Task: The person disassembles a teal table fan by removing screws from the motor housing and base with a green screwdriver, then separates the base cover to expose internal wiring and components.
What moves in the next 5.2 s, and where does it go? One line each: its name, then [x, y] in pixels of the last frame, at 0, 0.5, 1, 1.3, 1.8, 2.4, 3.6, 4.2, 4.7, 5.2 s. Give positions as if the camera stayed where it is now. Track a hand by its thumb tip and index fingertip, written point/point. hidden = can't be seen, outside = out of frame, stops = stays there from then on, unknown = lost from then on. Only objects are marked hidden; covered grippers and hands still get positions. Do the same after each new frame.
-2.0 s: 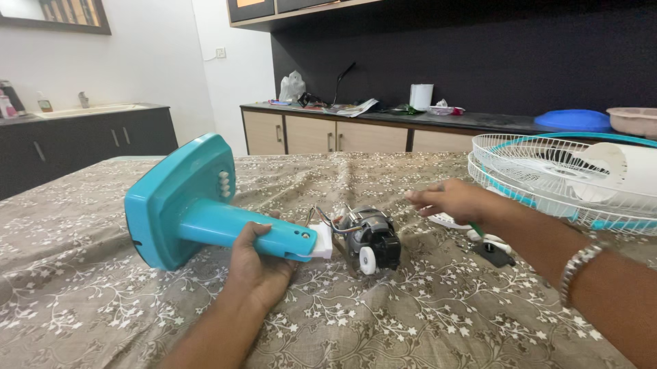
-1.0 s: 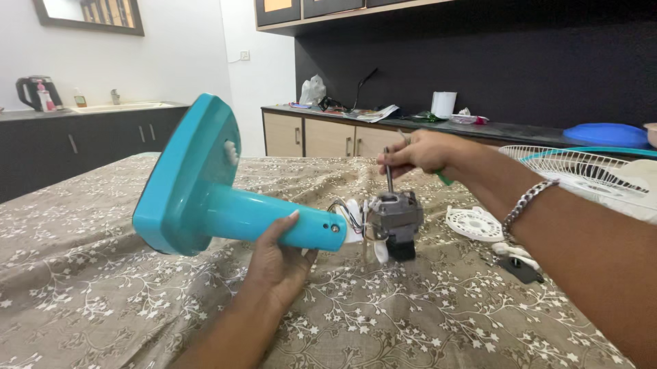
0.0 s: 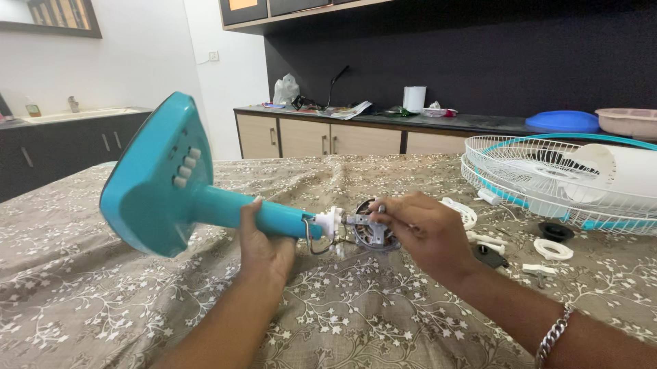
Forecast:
teal fan base with neck: [183, 190] [183, 233] [177, 231] [174, 222] [173, 216] [183, 206] [184, 206] [183, 208] [176, 211] [179, 213]
metal fan motor: [374, 228] [376, 239] [362, 276] stops
green screwdriver: hidden hidden [417, 249] [412, 213] [386, 186] [358, 180] [367, 193] [369, 194] [351, 183] [336, 202]
left hand: [260, 202]/[262, 203] [258, 204]/[275, 209] [271, 209]/[289, 210] [262, 215]/[298, 202] [251, 203]/[305, 200] [308, 207]/[303, 195] [310, 207]/[306, 200] [311, 208]/[303, 201] [310, 208]/[301, 202] [313, 209]/[307, 204]
right hand: [380, 219]/[374, 207] [377, 275]/[368, 267] [432, 176]/[414, 205] [412, 183]/[410, 180] [384, 202]/[385, 170] [349, 189]/[354, 172] [344, 196]/[360, 190] [348, 194]/[364, 193] [330, 191]/[346, 170] [350, 165]/[338, 172]

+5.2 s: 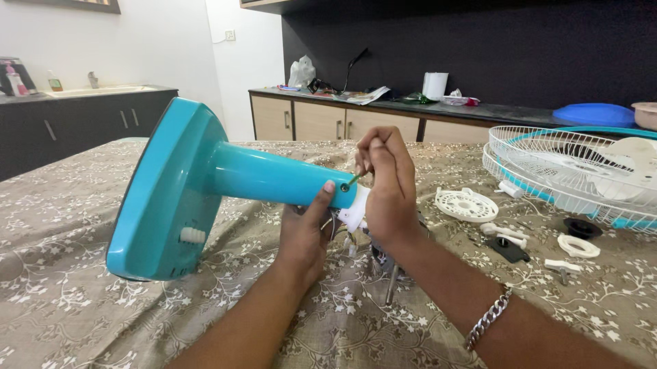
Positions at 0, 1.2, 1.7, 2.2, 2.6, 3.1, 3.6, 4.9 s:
green screwdriver: [356, 177] [352, 159] [357, 166] [361, 160] [364, 159] [358, 172] [355, 172] [352, 176]
left hand: [330, 184]/[323, 181] [325, 182]/[325, 175] [324, 184]/[314, 177] [324, 185]/[318, 177] [320, 184]/[316, 179] [315, 182]/[312, 180] stops
right hand: [373, 138]/[360, 145] [338, 172]/[331, 136] [357, 173]/[350, 146] [357, 175]/[353, 148] [357, 175]/[355, 143] [354, 182]/[348, 158] [344, 184]/[338, 157] [347, 183]/[340, 158]

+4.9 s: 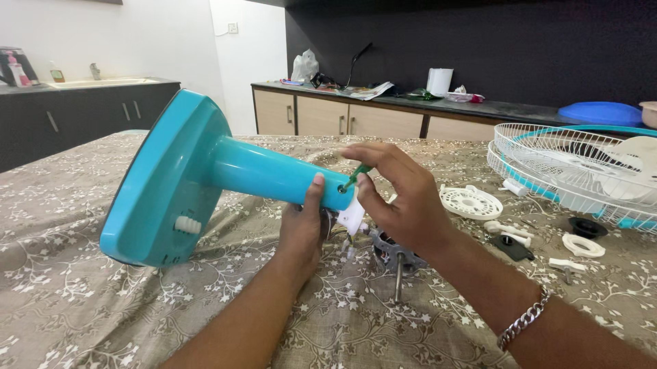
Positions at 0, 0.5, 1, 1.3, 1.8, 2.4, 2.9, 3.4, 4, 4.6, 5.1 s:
teal fan base with neck: [193, 174] [197, 173] [197, 173] [196, 173] [195, 173] [199, 174] [222, 178] [212, 176] [210, 176] [206, 174] [227, 176]
green screwdriver: [358, 173] [357, 175] [356, 172] [358, 168] [364, 175] [363, 171] [392, 156] [389, 156] [383, 165] [341, 196] [357, 178]
left hand: [316, 179]/[323, 184] [309, 179]/[329, 186] [315, 178]/[336, 186] [324, 181]/[336, 183] [326, 182]/[337, 185] [313, 179]/[342, 191] [334, 185]/[348, 203] [331, 188]/[341, 200] [323, 187]/[341, 202] [320, 184]/[343, 200] [316, 183]/[314, 231]
right hand: [353, 181]/[347, 156] [346, 186]/[343, 159] [351, 180]/[340, 151] [350, 178]/[344, 151] [357, 185]/[349, 145] [349, 181]/[338, 172] [389, 151]/[375, 158] [384, 153]/[372, 158] [361, 173]/[361, 171] [343, 202]/[343, 190] [346, 183]/[351, 171]

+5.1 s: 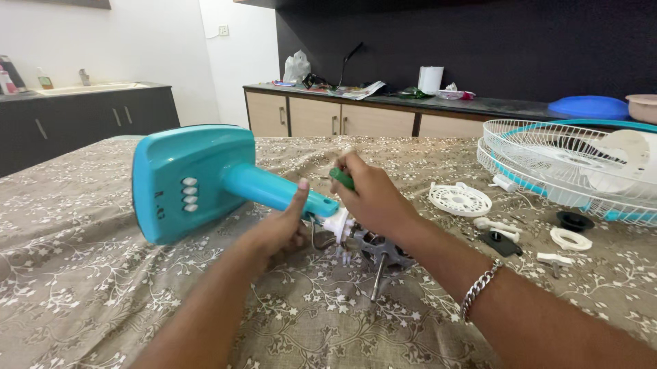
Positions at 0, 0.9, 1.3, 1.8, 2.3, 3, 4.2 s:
green screwdriver: [343, 179] [327, 195] [332, 193] [371, 168] [359, 187] [367, 187] [369, 196]
left hand: [303, 185]/[303, 234] [246, 170]/[303, 152] [264, 161]/[311, 153] [335, 178]/[343, 174] [335, 188]/[341, 192] [324, 182]/[326, 170] [323, 189]/[310, 163]
right hand: [333, 184]/[337, 172] [315, 212]/[315, 198] [329, 204]/[324, 191] [344, 180]/[341, 178] [345, 194]/[345, 187] [343, 189]/[341, 179] [345, 194]/[342, 197]

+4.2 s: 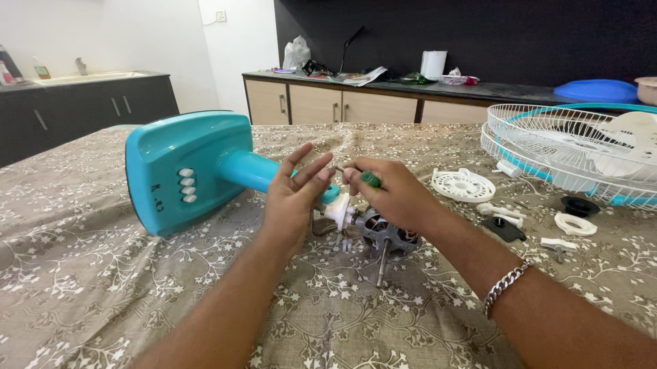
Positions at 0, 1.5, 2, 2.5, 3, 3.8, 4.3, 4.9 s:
left hand: [325, 172]/[312, 146] [334, 195]/[323, 156] [330, 179]/[325, 166] [329, 183]/[321, 165] [334, 185]/[320, 157] [327, 175]/[329, 166] [328, 175]/[321, 154] [330, 172]/[305, 160]
right hand: [347, 178]/[343, 181] [345, 178]/[348, 188] [344, 177]/[345, 172] [348, 178]/[348, 186] [355, 167]/[356, 182] [349, 176]/[353, 184] [347, 166]/[351, 163] [348, 162]/[358, 152]

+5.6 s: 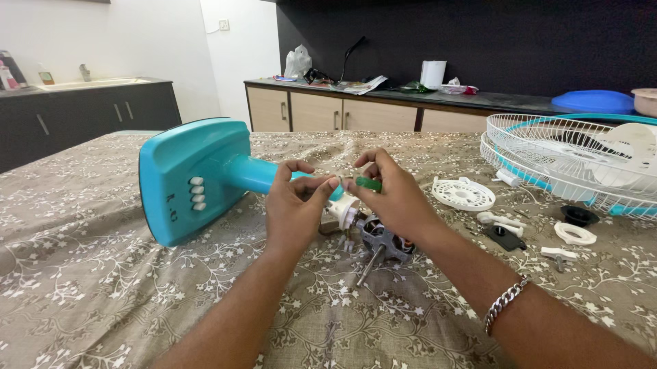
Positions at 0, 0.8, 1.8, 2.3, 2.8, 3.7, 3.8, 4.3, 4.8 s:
teal fan base with neck: [212, 179] [212, 179] [212, 179] [212, 179] [212, 179] [212, 179] [212, 179] [214, 181] [195, 182]
green screwdriver: [368, 184] [367, 183] [367, 182] [369, 186] [358, 200] [543, 188] [546, 196] [531, 191] [426, 175]
left hand: [333, 182]/[310, 172] [330, 179]/[302, 178] [326, 178]/[296, 177] [333, 187]/[330, 174] [329, 181]/[327, 195] [274, 173]/[285, 187] [266, 179]/[274, 188] [270, 181]/[254, 194] [267, 169]/[259, 172]
right hand: [348, 187]/[358, 169] [341, 194]/[357, 169] [342, 187]/[353, 171] [347, 183]/[344, 187] [343, 197]/[349, 196] [530, 201]/[541, 201] [536, 211]/[545, 211] [511, 201]/[527, 204] [414, 184]/[413, 187]

